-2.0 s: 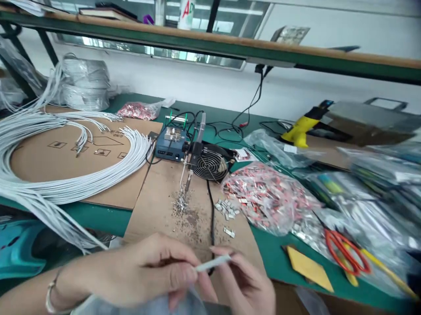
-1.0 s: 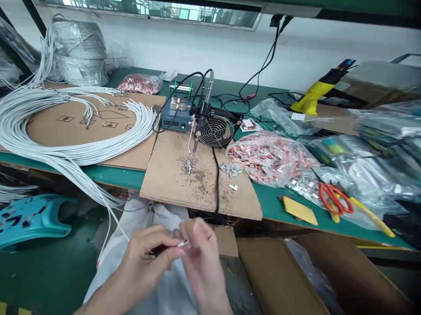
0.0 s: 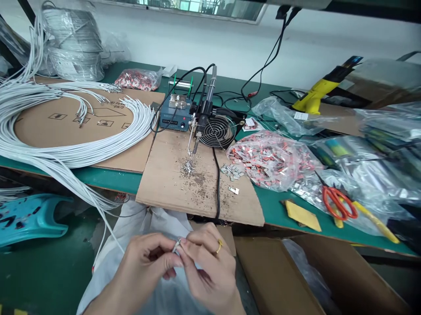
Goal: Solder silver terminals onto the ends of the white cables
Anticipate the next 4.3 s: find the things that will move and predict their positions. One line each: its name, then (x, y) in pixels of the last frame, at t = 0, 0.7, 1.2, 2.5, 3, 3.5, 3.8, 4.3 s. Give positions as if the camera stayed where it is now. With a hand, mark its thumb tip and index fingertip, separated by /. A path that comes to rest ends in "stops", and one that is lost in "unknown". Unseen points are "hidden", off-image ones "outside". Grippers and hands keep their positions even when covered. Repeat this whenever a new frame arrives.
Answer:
left hand: (185, 257)/(180, 263) (187, 249)/(180, 257) (189, 256)/(176, 253) (183, 248)/(180, 254) (181, 247)/(182, 257) (177, 240)/(179, 250) (180, 240)/(178, 258) (185, 239)/(178, 257)
right hand: (184, 247)/(181, 252) (181, 245)/(185, 251) (183, 243)/(182, 248) (186, 244)/(185, 250) (186, 245)/(181, 248) (186, 238)/(181, 243) (188, 239)/(182, 244) (187, 242)/(181, 249)

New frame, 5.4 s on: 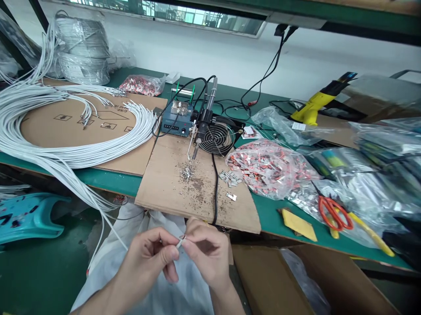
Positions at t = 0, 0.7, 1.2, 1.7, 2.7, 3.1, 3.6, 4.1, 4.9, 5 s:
white cable: (179, 244) (177, 244) (177, 236) (172, 239) (176, 242) (174, 243) (178, 232) (177, 218) (178, 223) (178, 223)
left hand: (187, 245)/(175, 251) (173, 243)/(175, 252) (167, 240)/(174, 235) (176, 237)/(169, 249) (179, 241)/(173, 255) (180, 250)/(172, 256) (181, 233)/(175, 242) (174, 220)/(172, 224) (178, 225)/(172, 231) (178, 226)/(172, 231)
right hand: (183, 242)/(183, 249) (184, 244)/(179, 247) (182, 235)/(179, 241) (176, 243)/(175, 244) (177, 243)/(179, 248) (175, 241)/(177, 248) (181, 232)/(180, 224) (182, 219)/(175, 218) (184, 223)/(175, 219) (184, 223)/(176, 220)

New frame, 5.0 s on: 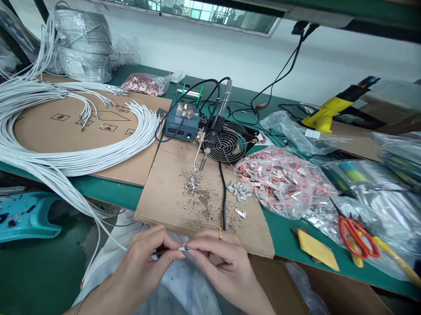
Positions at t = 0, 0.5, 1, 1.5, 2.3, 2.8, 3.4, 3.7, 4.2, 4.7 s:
white cable: (182, 249) (180, 246) (180, 255) (178, 257) (178, 278) (179, 276) (182, 262) (183, 269) (178, 279) (180, 257)
left hand: (182, 252)/(175, 256) (182, 247)/(178, 256) (179, 253)/(176, 263) (183, 261)/(174, 267) (189, 289)/(169, 281) (188, 282)/(168, 279) (184, 266)/(171, 276) (191, 276)/(173, 277) (185, 278)/(172, 287) (186, 264)/(177, 271)
right hand: (190, 250)/(180, 248) (183, 246)/(177, 247) (180, 257)/(180, 255) (181, 260)/(183, 269) (180, 275)/(180, 283) (180, 272)/(184, 282) (186, 262)/(184, 270) (187, 266)/(185, 275) (181, 275)/(184, 280) (187, 271)/(184, 258)

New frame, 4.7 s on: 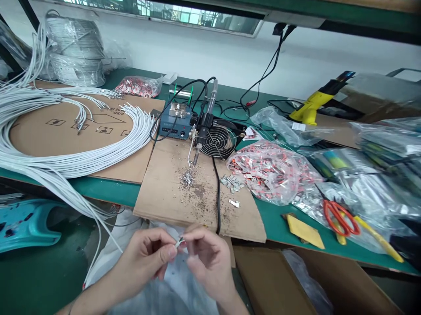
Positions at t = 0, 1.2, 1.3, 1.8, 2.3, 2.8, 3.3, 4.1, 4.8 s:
white cable: (178, 243) (145, 201) (149, 197) (166, 182) (167, 182) (169, 183) (171, 183) (172, 181) (169, 186)
left hand: (182, 248)/(176, 258) (165, 193)/(158, 194) (168, 187)/(161, 190) (192, 166)/(186, 172) (193, 168)/(192, 180) (195, 169)/(195, 178) (196, 167)/(193, 178) (197, 166)/(193, 179) (194, 170)/(191, 177)
right hand: (184, 254)/(182, 244) (250, 168)/(243, 168) (242, 167)/(240, 167) (247, 168)/(238, 170) (198, 171)/(198, 173) (197, 165)/(195, 170) stops

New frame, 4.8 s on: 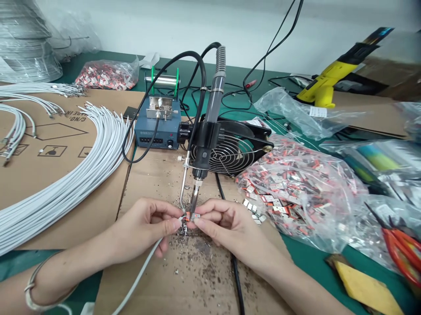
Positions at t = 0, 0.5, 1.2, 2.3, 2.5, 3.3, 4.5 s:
white cable: (147, 260) (146, 263) (137, 261) (137, 262) (137, 263) stops
left hand: (187, 220)/(184, 221) (189, 229)/(180, 229) (189, 223)/(180, 226) (190, 223)/(180, 225) (189, 225)/(180, 225) (191, 226)/(182, 228) (191, 226)/(179, 225)

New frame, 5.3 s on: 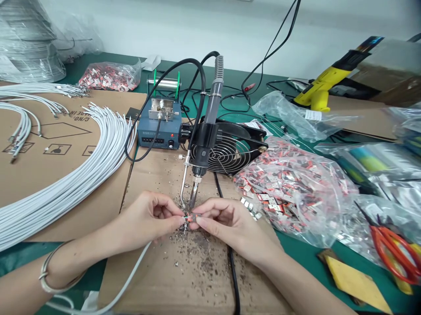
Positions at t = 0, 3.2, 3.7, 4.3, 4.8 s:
left hand: (189, 223)/(182, 226) outside outside outside outside
right hand: (194, 220)/(192, 214) outside outside outside outside

